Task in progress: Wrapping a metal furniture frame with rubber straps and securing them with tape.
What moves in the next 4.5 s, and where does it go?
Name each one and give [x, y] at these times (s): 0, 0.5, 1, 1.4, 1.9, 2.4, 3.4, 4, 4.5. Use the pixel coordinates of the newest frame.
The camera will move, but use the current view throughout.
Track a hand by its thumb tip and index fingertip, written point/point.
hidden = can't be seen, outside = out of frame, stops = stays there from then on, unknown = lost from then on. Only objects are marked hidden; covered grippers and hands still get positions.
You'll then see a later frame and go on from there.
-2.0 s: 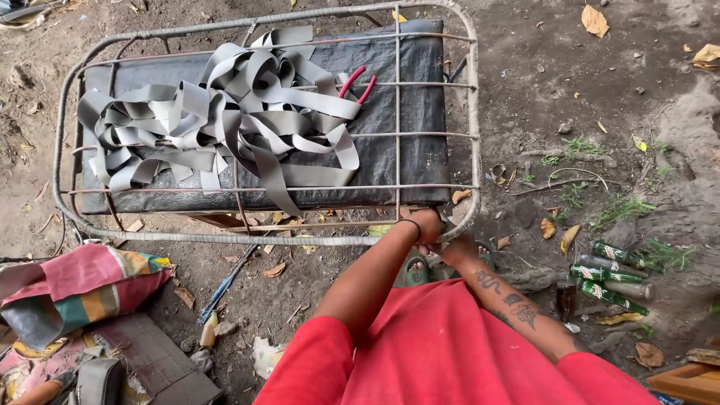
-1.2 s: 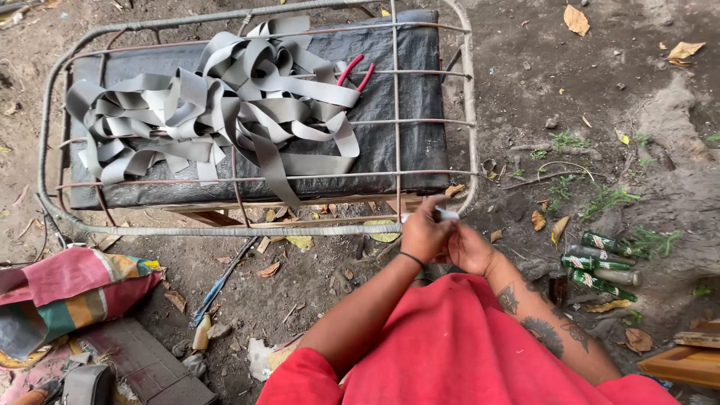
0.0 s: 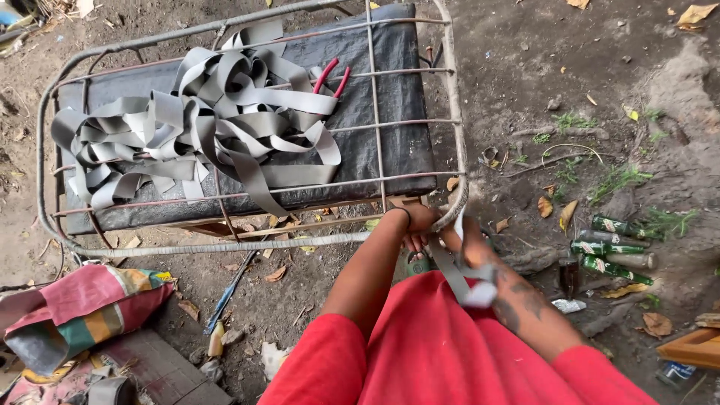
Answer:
gray rubber strap: [456, 276] [426, 204] [456, 253] [563, 309] [453, 236] [431, 207] [536, 323] [459, 231] [421, 203]
metal furniture frame with wire grid: [259, 132] [253, 132] [244, 134] [234, 130] [243, 126] [233, 138] [238, 147] [242, 135] [237, 135]
left hand: [442, 213]/[428, 237] [436, 215]/[425, 218] [512, 331]/[522, 327] [429, 212]/[415, 225] [433, 217]/[421, 236] [429, 218]/[427, 217] [440, 215]/[431, 217] [434, 212]/[431, 235] [429, 210]/[420, 223]
right hand: [446, 230]/[451, 236] [439, 232]/[434, 241] [429, 224]/[426, 235] [434, 238]/[443, 249] [425, 225]/[433, 222] [435, 248]/[432, 263] [443, 235]/[446, 248] [422, 206]/[429, 212] [437, 244]/[433, 256]

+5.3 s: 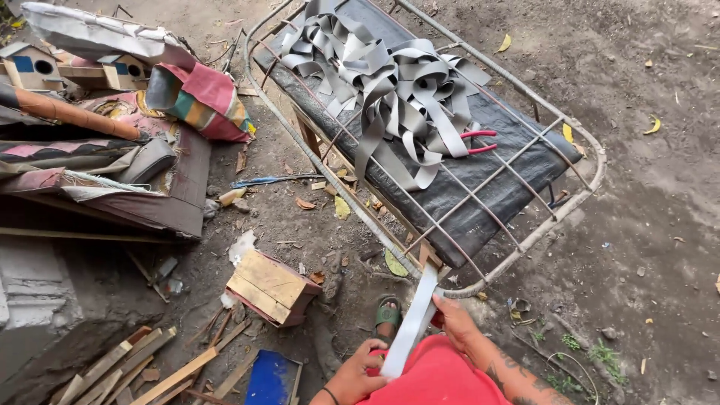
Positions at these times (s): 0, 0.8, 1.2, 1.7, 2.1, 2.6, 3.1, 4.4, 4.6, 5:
gray rubber strap: [412, 321] [439, 304] [439, 325] [435, 298] [453, 279] [454, 281] [409, 325] [454, 275] [457, 281] [513, 382]
metal furniture frame with wire grid: [419, 137] [396, 130] [391, 115] [404, 127] [408, 126] [410, 130] [412, 134] stops
left hand: [389, 377]/[390, 375] [434, 303]/[439, 292] [440, 297]/[433, 298] [457, 285]/[428, 295] [458, 281]/[436, 284] [466, 307]/[447, 312] [344, 313]/[343, 316] [452, 283]/[455, 271] [456, 292]/[457, 273] [486, 389]/[501, 384]
right hand: [433, 295]/[425, 299] [434, 306]/[430, 314] [443, 319]/[438, 338] [443, 285]/[442, 285] [446, 289]/[443, 282] [448, 290]/[445, 292] [445, 294]/[438, 301] [451, 302]/[437, 311] [469, 283]/[437, 301] [455, 297]/[450, 311]

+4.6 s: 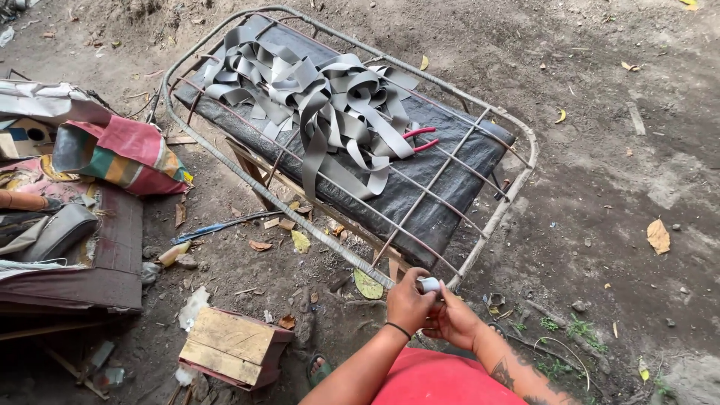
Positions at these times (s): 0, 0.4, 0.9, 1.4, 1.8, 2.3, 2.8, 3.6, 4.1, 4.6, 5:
gray rubber strap: [429, 285] [509, 376] [456, 357] [428, 306] [429, 278] [457, 349] [457, 354] [423, 277] [455, 323] [462, 340] [439, 337]
left hand: [431, 296]/[428, 277] [485, 390]/[498, 380] [439, 287]/[423, 300] [437, 297]/[426, 311] [435, 284]/[422, 295] [446, 301]/[433, 315] [432, 292]/[421, 299] [437, 288]/[425, 295] [468, 366]/[468, 368] [434, 286]/[424, 293] [442, 286]/[422, 309]
right hand: [441, 284]/[414, 311] [431, 303]/[429, 319] [440, 323]/[449, 340] [429, 292]/[433, 297] [443, 293]/[420, 318] [432, 307]/[433, 316] [436, 313]/[439, 322] [443, 283]/[420, 310] [440, 298]/[429, 314] [450, 322]/[461, 338] [435, 294]/[435, 294]

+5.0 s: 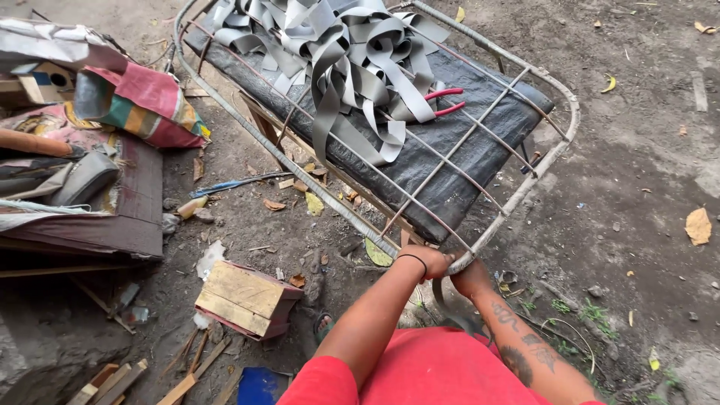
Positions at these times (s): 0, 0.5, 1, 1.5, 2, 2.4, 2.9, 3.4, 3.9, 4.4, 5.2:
gray rubber strap: [448, 307] [446, 249] [491, 319] [468, 311] [441, 269] [446, 246] [464, 279] [474, 313] [451, 264] [445, 247] [476, 285]
metal furniture frame with wire grid: [376, 108] [364, 99] [359, 96] [371, 99] [371, 97] [367, 91] [376, 98] stops
left hand: [456, 257]/[433, 278] [449, 256]/[439, 266] [464, 307]/[456, 300] [452, 256]/[432, 271] [456, 254]/[443, 274] [453, 255]/[436, 263] [460, 285]/[450, 286] [455, 253]/[436, 273] [457, 256]/[443, 282] [455, 256]/[438, 268] [454, 279]/[452, 257]
right hand: [448, 265]/[448, 264] [460, 279]/[449, 293] [457, 269]/[449, 279] [463, 288]/[469, 301] [446, 266]/[446, 269] [464, 257]/[443, 282] [458, 275]/[460, 284] [465, 284]/[468, 292] [447, 270]/[446, 274] [454, 272]/[443, 285] [485, 297]/[489, 305]

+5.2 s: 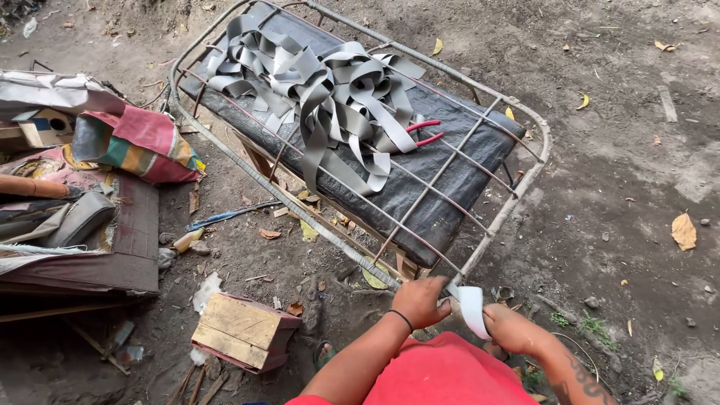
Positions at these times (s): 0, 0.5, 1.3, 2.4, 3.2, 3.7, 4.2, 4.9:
gray rubber strap: [471, 309] [447, 279] [445, 272] [448, 277] [452, 286] [450, 289] [445, 274] [471, 332]
left hand: [449, 305]/[446, 283] [447, 272]/[433, 295] [446, 277]/[435, 290] [441, 274]/[435, 285] [448, 287]/[432, 313] [448, 279]/[451, 306] [453, 277]/[437, 294] [456, 338]/[456, 330]
right hand: [481, 322]/[486, 330] [444, 293]/[447, 282] [475, 299]/[476, 304] [456, 288]/[458, 272] [485, 292]/[484, 273] [497, 279]/[485, 265] [497, 272]/[481, 258] [444, 288]/[448, 302]

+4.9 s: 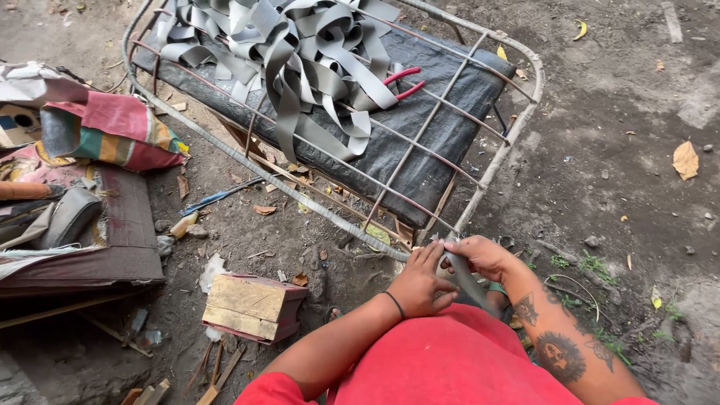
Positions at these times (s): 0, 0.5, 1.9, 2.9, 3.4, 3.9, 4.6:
gray rubber strap: [470, 285] [483, 269] [436, 228] [453, 245] [492, 257] [440, 236] [471, 254]
metal furniture frame with wire grid: [335, 92] [336, 92] [326, 86] [350, 100] [355, 98] [360, 99] [352, 95]
left hand: [455, 292]/[455, 284] [449, 258]/[435, 254] [448, 235]/[436, 252] [449, 263]/[451, 251] [451, 248]/[438, 248] [440, 246]/[440, 257] [451, 257]/[454, 245]
right hand: [441, 244]/[446, 258] [467, 261]/[478, 270] [471, 259]/[462, 266] [449, 241]/[459, 255] [477, 248]/[496, 256] [437, 230]/[433, 233] [447, 242]/[457, 258]

